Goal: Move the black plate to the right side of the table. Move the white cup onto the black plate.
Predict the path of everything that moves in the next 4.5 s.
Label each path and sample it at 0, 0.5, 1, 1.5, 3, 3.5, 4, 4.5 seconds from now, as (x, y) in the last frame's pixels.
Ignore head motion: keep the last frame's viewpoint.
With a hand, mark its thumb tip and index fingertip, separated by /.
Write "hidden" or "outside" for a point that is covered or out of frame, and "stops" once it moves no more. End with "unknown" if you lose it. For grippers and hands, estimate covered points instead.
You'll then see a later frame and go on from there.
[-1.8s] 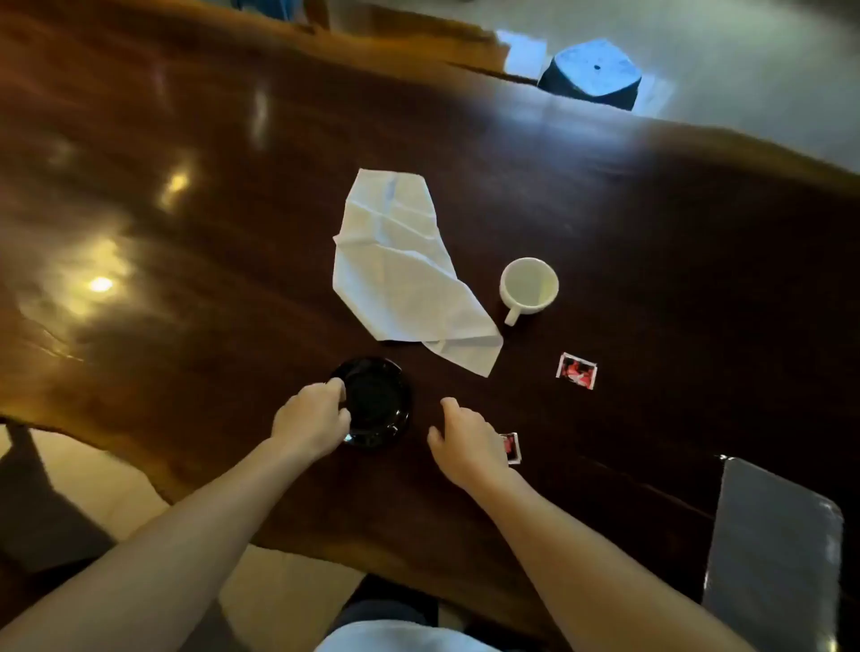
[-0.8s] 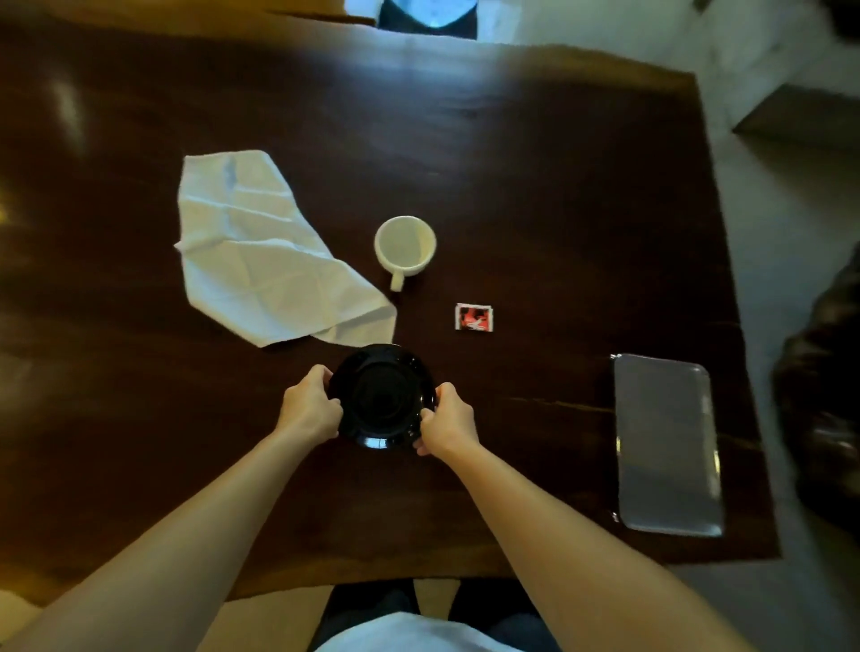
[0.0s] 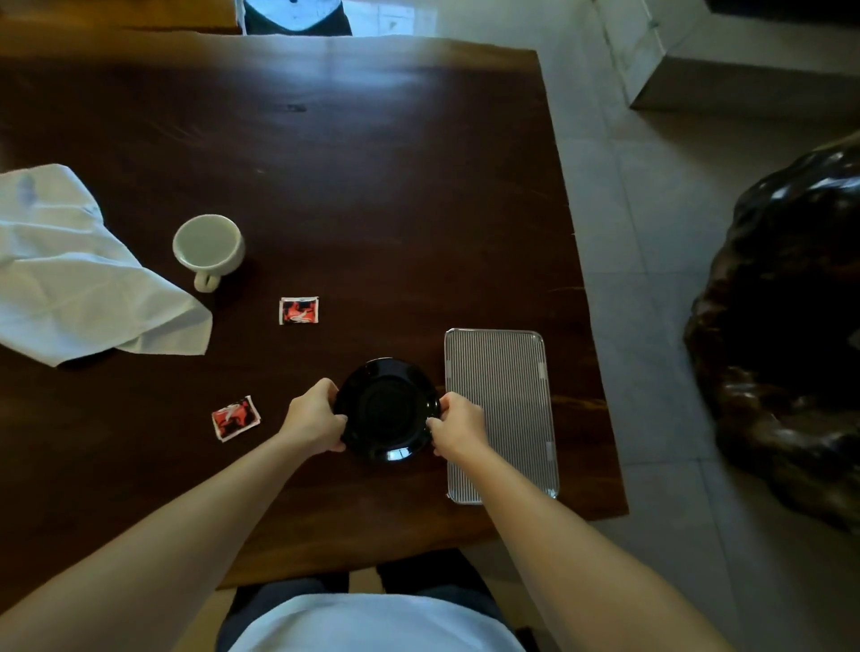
white cup: (210, 246) (210, 246) (210, 246) (210, 246) (211, 246) (234, 258) (310, 312) (377, 376)
left hand: (345, 417)/(345, 398) (353, 421)/(349, 402) (352, 428)/(349, 411) (345, 425)/(339, 406) (185, 277)/(181, 229) (228, 283)/(218, 250) (314, 343)/(286, 303) (378, 409)/(352, 363)
right hand: (432, 418)/(435, 411) (443, 413)/(443, 414) (441, 415)/(440, 416) (435, 416)/(431, 418) (222, 278)/(249, 226) (251, 290)/(260, 240) (323, 346)/(325, 292) (383, 411)/(394, 355)

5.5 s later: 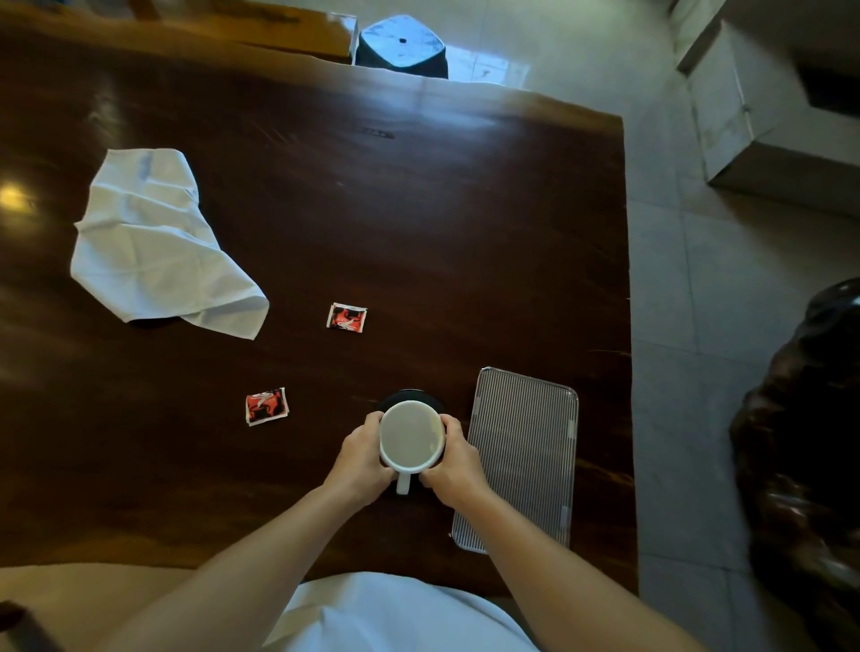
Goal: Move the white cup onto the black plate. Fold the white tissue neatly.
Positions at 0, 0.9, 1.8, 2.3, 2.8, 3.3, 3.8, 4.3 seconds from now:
white cloth tissue: (157, 246) (157, 246) (157, 246) (165, 256) (158, 254) (157, 224) (174, 159) (125, 21)
left hand: (404, 467)/(394, 420) (378, 470)/(374, 402) (182, 353)/(192, 355) (145, 315)/(152, 303) (114, 304)/(122, 303) (20, 195)/(29, 186) outside outside
right hand: (417, 469)/(433, 416) (431, 459)/(457, 404) (269, 334)/(268, 341) (239, 308)/(250, 286) (215, 297)/(212, 302) (234, 224)/(217, 222) (221, 76)/(211, 83) outside

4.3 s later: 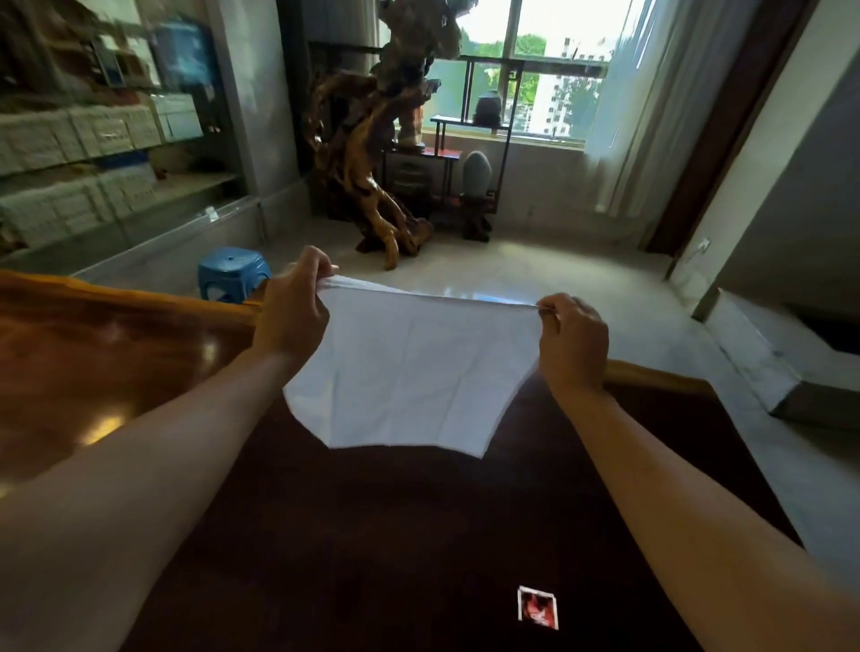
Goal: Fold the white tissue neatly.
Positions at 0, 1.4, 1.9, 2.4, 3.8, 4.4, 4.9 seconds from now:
white cloth tissue: (414, 366) (376, 566) (382, 552) (383, 546) (372, 540) (393, 565) (391, 568)
left hand: (321, 281)/(325, 275) (261, 552)/(256, 555) (289, 499)/(287, 504) (286, 499)/(283, 507) (361, 644)/(342, 594) (361, 563)/(368, 547) (343, 559)/(347, 538)
right hand: (549, 309)/(541, 307) (492, 543)/(487, 548) (481, 497)/(479, 498) (470, 478)/(472, 476) (436, 508)/(435, 482) (432, 576)/(439, 555) (438, 583)/(444, 571)

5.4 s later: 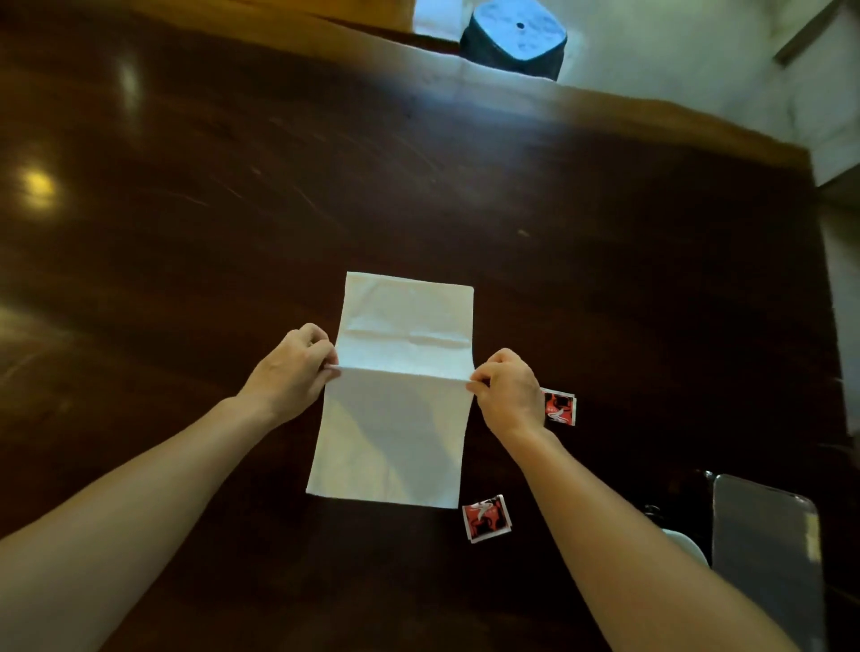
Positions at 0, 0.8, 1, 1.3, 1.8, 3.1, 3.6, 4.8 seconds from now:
white cloth tissue: (400, 383) (395, 375) (381, 436) (379, 441) (380, 451) (365, 454) stops
left hand: (339, 369)/(330, 367) (295, 395)/(297, 389) (298, 487)/(303, 488) (303, 505)/(304, 503) (312, 422)/(307, 409) (301, 423)/(290, 429) (293, 397)/(296, 407) (301, 473)/(303, 458)
right hand: (471, 381)/(472, 383) (486, 390)/(490, 392) (463, 460)/(467, 469) (452, 477)/(448, 477) (445, 414)/(449, 386) (420, 436)/(417, 436) (428, 385)/(425, 394) (433, 445)/(435, 438)

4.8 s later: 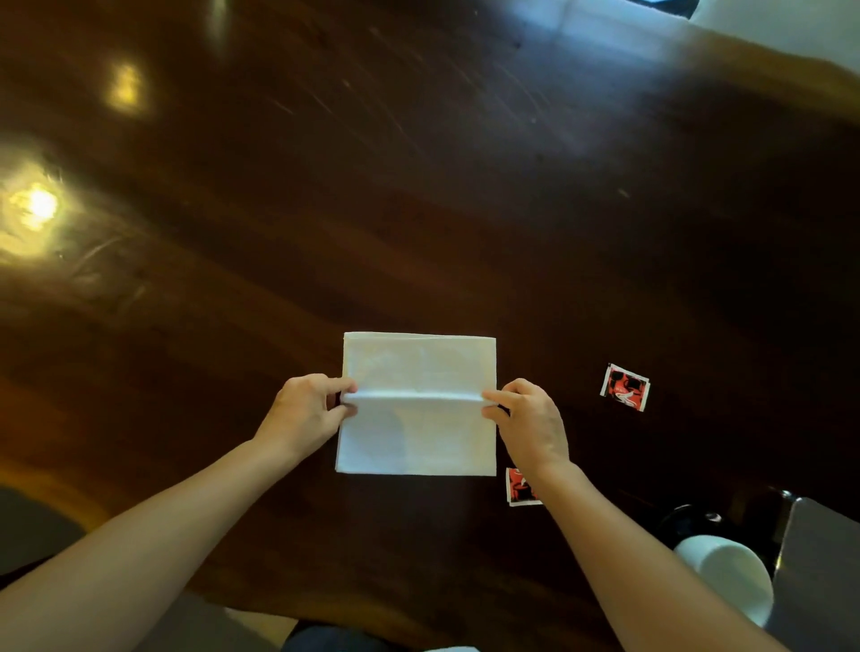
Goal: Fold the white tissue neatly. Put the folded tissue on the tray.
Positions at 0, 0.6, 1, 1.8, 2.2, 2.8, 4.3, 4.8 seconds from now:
white cloth tissue: (418, 403) (433, 388) (457, 398) (519, 384) (648, 472) outside (831, 558) (852, 549)
left hand: (352, 401)/(355, 387) (369, 326)/(385, 358) (399, 354)/(425, 368) (476, 367)/(497, 375) (645, 512)/(640, 487) outside (820, 582)/(808, 552) (797, 556)/(800, 546)
right hand: (487, 402)/(489, 396) (534, 365)/(521, 378) (539, 374)/(529, 373) (565, 425)/(603, 407) (691, 521)/(685, 497) outside outside outside

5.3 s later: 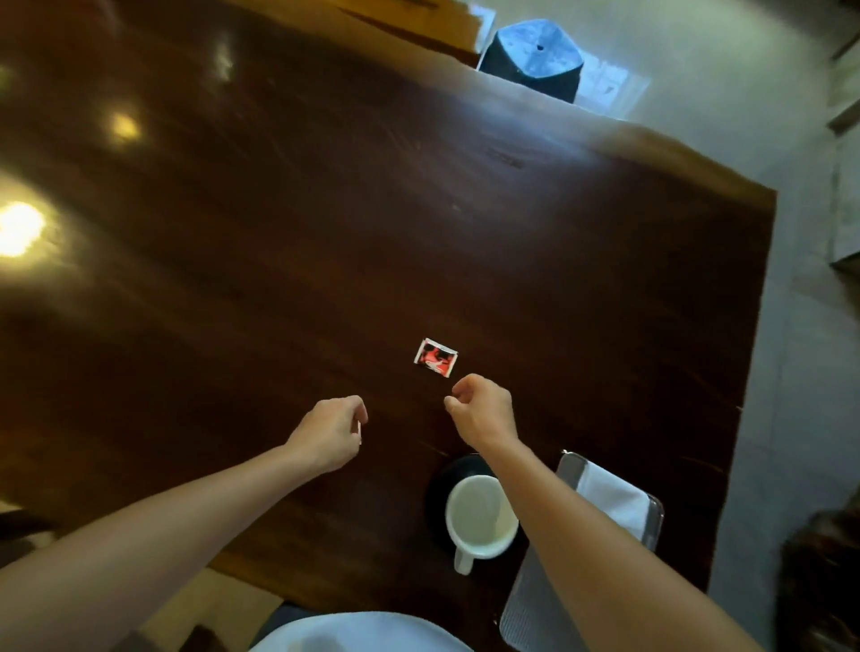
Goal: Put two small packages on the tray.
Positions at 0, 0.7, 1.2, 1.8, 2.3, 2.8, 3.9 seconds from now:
small red and black packet: (356, 432) (345, 436) (371, 396) (469, 447) (572, 555) (599, 583) (555, 571)
small red and black packet: (435, 358) (431, 357) (426, 375) (522, 468) (596, 557) (640, 620) (608, 602)
left hand: (355, 432)/(365, 419) (343, 437)/(342, 420) (377, 400)/(370, 398) (483, 462)/(485, 449) (603, 587)/(592, 547) (612, 599)/(604, 583) (556, 590)/(563, 549)
right hand: (448, 394)/(452, 388) (430, 367)/(443, 351) (427, 379)/(428, 372) (520, 468)/(511, 445) (579, 573)/(573, 545) (637, 619)/(632, 605) (606, 617)/(619, 612)

